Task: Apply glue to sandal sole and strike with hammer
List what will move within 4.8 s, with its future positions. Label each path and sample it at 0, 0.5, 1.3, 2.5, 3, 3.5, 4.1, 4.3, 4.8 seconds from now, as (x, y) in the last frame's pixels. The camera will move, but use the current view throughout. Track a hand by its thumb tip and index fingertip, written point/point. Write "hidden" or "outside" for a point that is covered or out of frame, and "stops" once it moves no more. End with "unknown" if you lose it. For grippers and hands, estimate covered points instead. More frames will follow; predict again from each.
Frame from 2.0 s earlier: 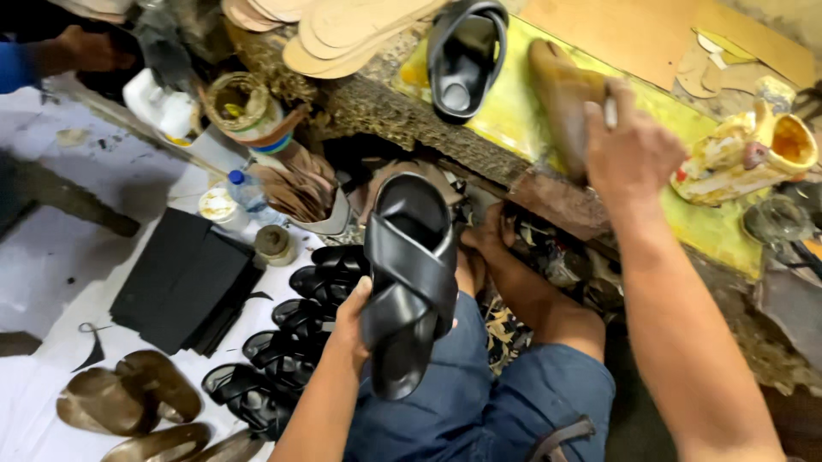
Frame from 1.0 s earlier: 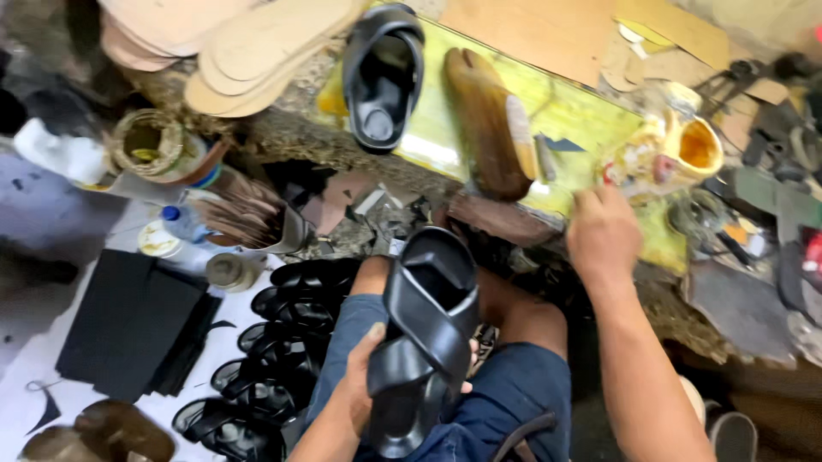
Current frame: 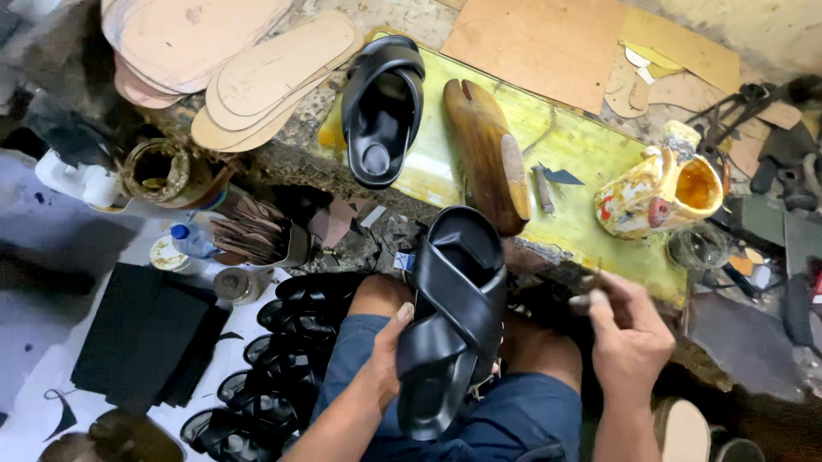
black cross-strap sandal: (451, 321) (479, 340) (481, 346) (483, 252) (494, 265) (454, 270) (401, 122) (406, 139) (406, 139)
black cross-strap sandal: (383, 110) (383, 110) (383, 110) (383, 110) (380, 104) (328, 138) (321, 118) (316, 122) (314, 128)
thin wooden stick: (598, 273) (588, 290) (559, 289) hidden hidden hidden hidden hidden hidden
left hand: (409, 307)/(462, 320) (440, 325)/(478, 341) (450, 331)/(485, 326) (362, 230)/(382, 215) (356, 106)/(329, 83) (294, 149)/(278, 105) (290, 106)/(275, 79) (293, 111)/(271, 85) (359, 359)/(337, 333)
right hand: (598, 292)/(607, 265) (585, 295)/(570, 264) (551, 279)/(534, 272) (499, 349)/(494, 323) (491, 347)/(495, 315) (465, 339)/(469, 315) (422, 194)/(425, 178) (472, 298)/(472, 282) outside

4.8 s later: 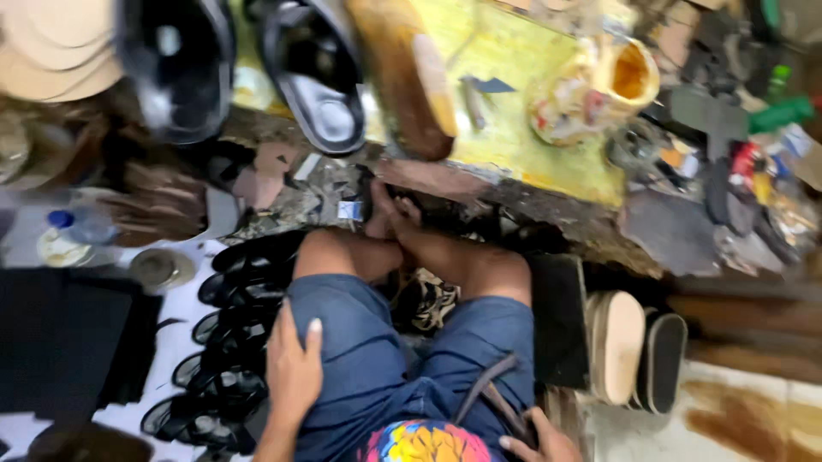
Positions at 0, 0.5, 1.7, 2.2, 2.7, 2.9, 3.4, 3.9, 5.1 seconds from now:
wooden shoe last: (405, 77) (405, 77) (405, 77) (414, 82) (338, 284) (307, 364) outside outside hidden
hammer with dark handle: (501, 404) (653, 323) (694, 208) stops
left hand: (312, 322)/(285, 300) (341, 298)/(306, 261) (342, 377)/(306, 332) (308, 419)/(304, 387) outside/(345, 373) (317, 429)/(320, 376) outside outside (368, 275)/(368, 240)
right hand: (503, 438)/(525, 426) (639, 334)/(646, 331) (515, 424)/(505, 392) (422, 102)/(466, 65) unknown

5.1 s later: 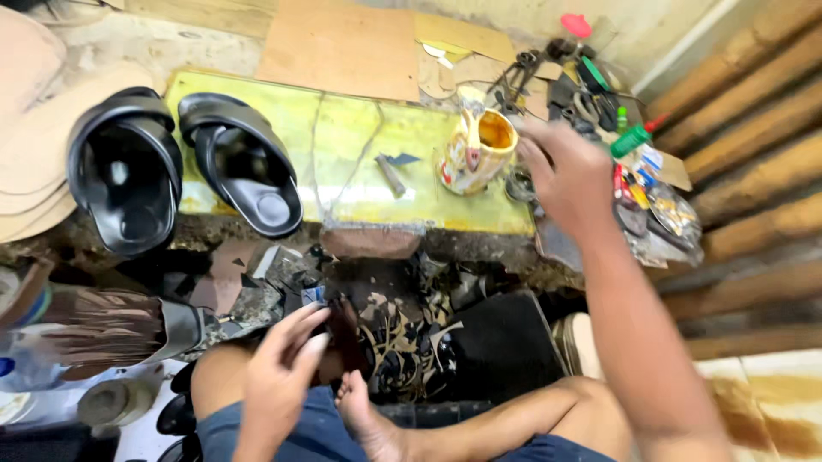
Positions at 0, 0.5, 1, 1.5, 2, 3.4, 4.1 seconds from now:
black cross-strap sandal: (240, 160) (240, 160) (240, 160) (240, 160) (240, 160) (213, 133) hidden
glue-crusted mug: (478, 150) (482, 150) (476, 174) (479, 180) (490, 179) stops
glue brush with red-tipped handle: (470, 141) (601, 65) (601, 245) (611, 237) (615, 235) (453, 364) hidden
left hand: (318, 338)/(314, 307) (492, 178)/(446, 118) (499, 202)/(464, 147) (504, 215)/(453, 154) (452, 253)/(448, 268) (231, 224)/(227, 189) outside
right hand: (523, 148)/(510, 133) (563, 78)/(568, 56) (584, 228)/(589, 217) (579, 224)/(585, 207) (594, 227)/(591, 217) (446, 357)/(446, 352) (446, 362)/(461, 366)

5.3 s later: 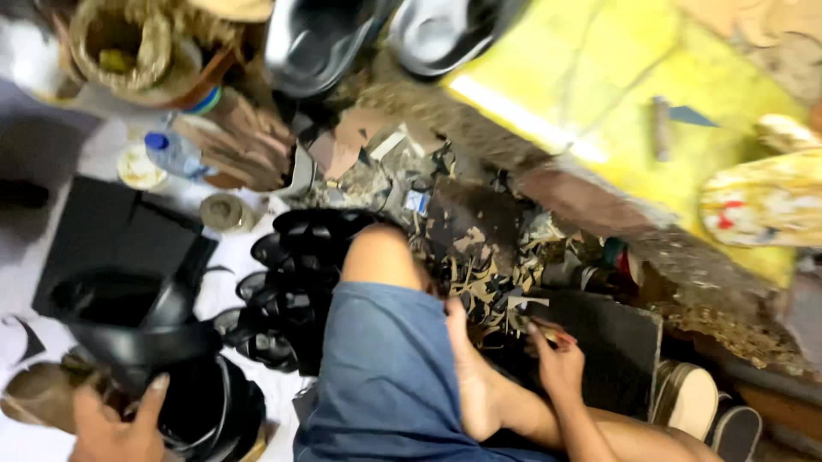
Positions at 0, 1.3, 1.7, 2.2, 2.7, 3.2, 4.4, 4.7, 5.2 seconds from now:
glue brush with red-tipped handle: (550, 334) outside outside outside outside outside outside outside outside
black cross-strap sandal: (212, 404) (600, 68) stops
black cross-strap sandal: (131, 327) (647, 282) (663, 324) (639, 307) (598, 302) (666, 318) (653, 345) (652, 346) (662, 346)
left hand: (168, 380)/(113, 375) (548, 223)/(629, 253) (565, 292)/(606, 305) (581, 269)/(635, 281) (560, 268)/(593, 276) (641, 284)/(649, 275) (639, 309)/(640, 296) (646, 316)/(645, 296) (657, 312)/(653, 295)
right hand: (533, 329)/(533, 322) (811, 315)/outside outside outside outside outside (754, 337)/(786, 329) (749, 335)/(781, 325) (748, 360)/(774, 351)

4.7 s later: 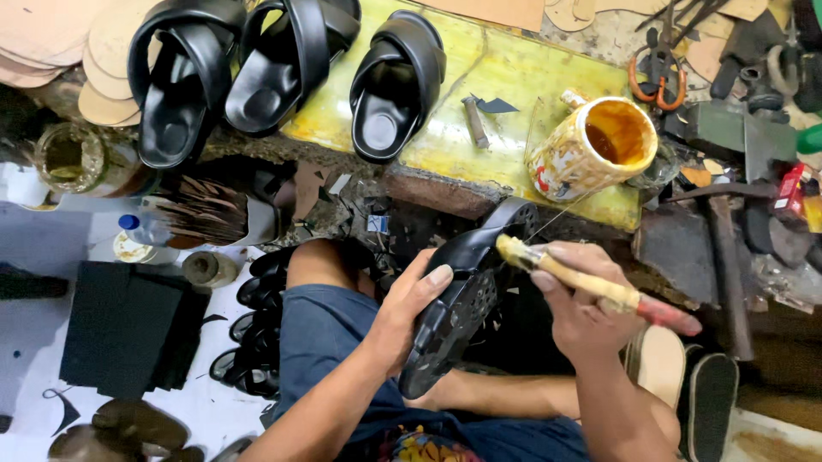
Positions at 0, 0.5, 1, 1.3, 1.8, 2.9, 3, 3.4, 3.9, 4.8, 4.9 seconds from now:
glue brush with red-tipped handle: (595, 285) (576, 317) (565, 317) (558, 335) (552, 348) (584, 276) (586, 260) (741, 142) (732, 206) (618, 268) (627, 262)
black cross-strap sandal: (462, 298) (467, 296) (466, 289) (463, 286) (464, 287) (454, 295) (448, 298) (397, 219) (438, 262) (464, 281) (465, 283)
left hand: (448, 274)/(463, 259) (449, 269)/(465, 257) (449, 262)/(458, 252) (445, 264)/(451, 259) (444, 263)/(452, 257) (428, 276)/(450, 260) (422, 277)/(444, 261) (400, 240)/(378, 192) (411, 267)/(429, 222) (449, 286)/(460, 244) (451, 285)/(461, 246)
right hand: (531, 272)/(551, 258) (511, 291)/(530, 280) (504, 294)/(521, 281) (496, 320)/(511, 301) (494, 331)/(506, 312) (535, 263)/(547, 248) (536, 251)/(550, 239) (667, 138)/(688, 125) (658, 194)/(668, 186) (568, 252)/(591, 234) (573, 247)/(598, 230)

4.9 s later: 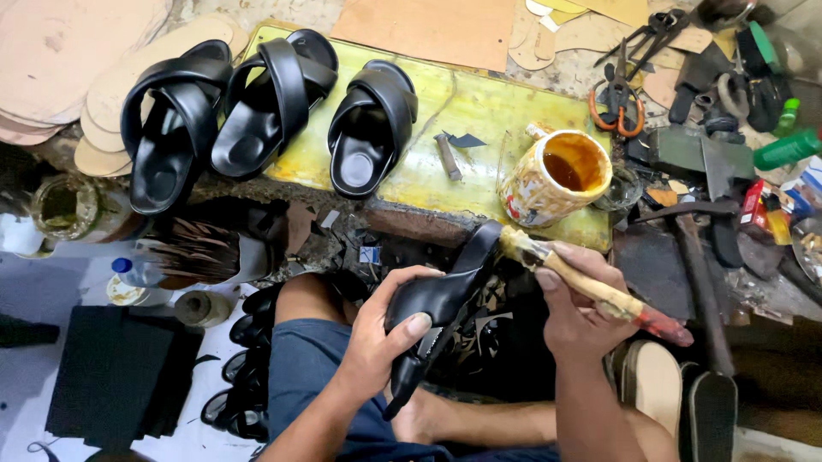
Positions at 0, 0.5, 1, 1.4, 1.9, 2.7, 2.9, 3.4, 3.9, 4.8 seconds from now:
glue brush with red-tipped handle: (595, 286) (583, 314) (587, 300) (594, 258) (569, 254) (542, 286) (526, 321) (500, 362) (617, 136) (532, 248)
black cross-strap sandal: (439, 314) (438, 316) (436, 318) (437, 313) (440, 294) (446, 262) (443, 260) (439, 258) (419, 240) (451, 227)
left hand: (423, 317)/(436, 278) (424, 317)/(433, 281) (425, 319)/(433, 283) (422, 309)/(428, 277) (416, 265)/(431, 251) (419, 229)/(435, 230) (417, 227)/(425, 241) (409, 223)/(415, 242) (376, 204)/(420, 199) (406, 201)/(427, 199)
right hand: (544, 273)/(565, 256) (528, 303)/(540, 284) (535, 284)/(551, 269) (546, 259)/(554, 244) (540, 251)/(543, 238) (484, 279)/(496, 262) (472, 313)/(478, 290) (452, 350)/(454, 323) (579, 158)/(605, 147) (486, 254)/(497, 231)

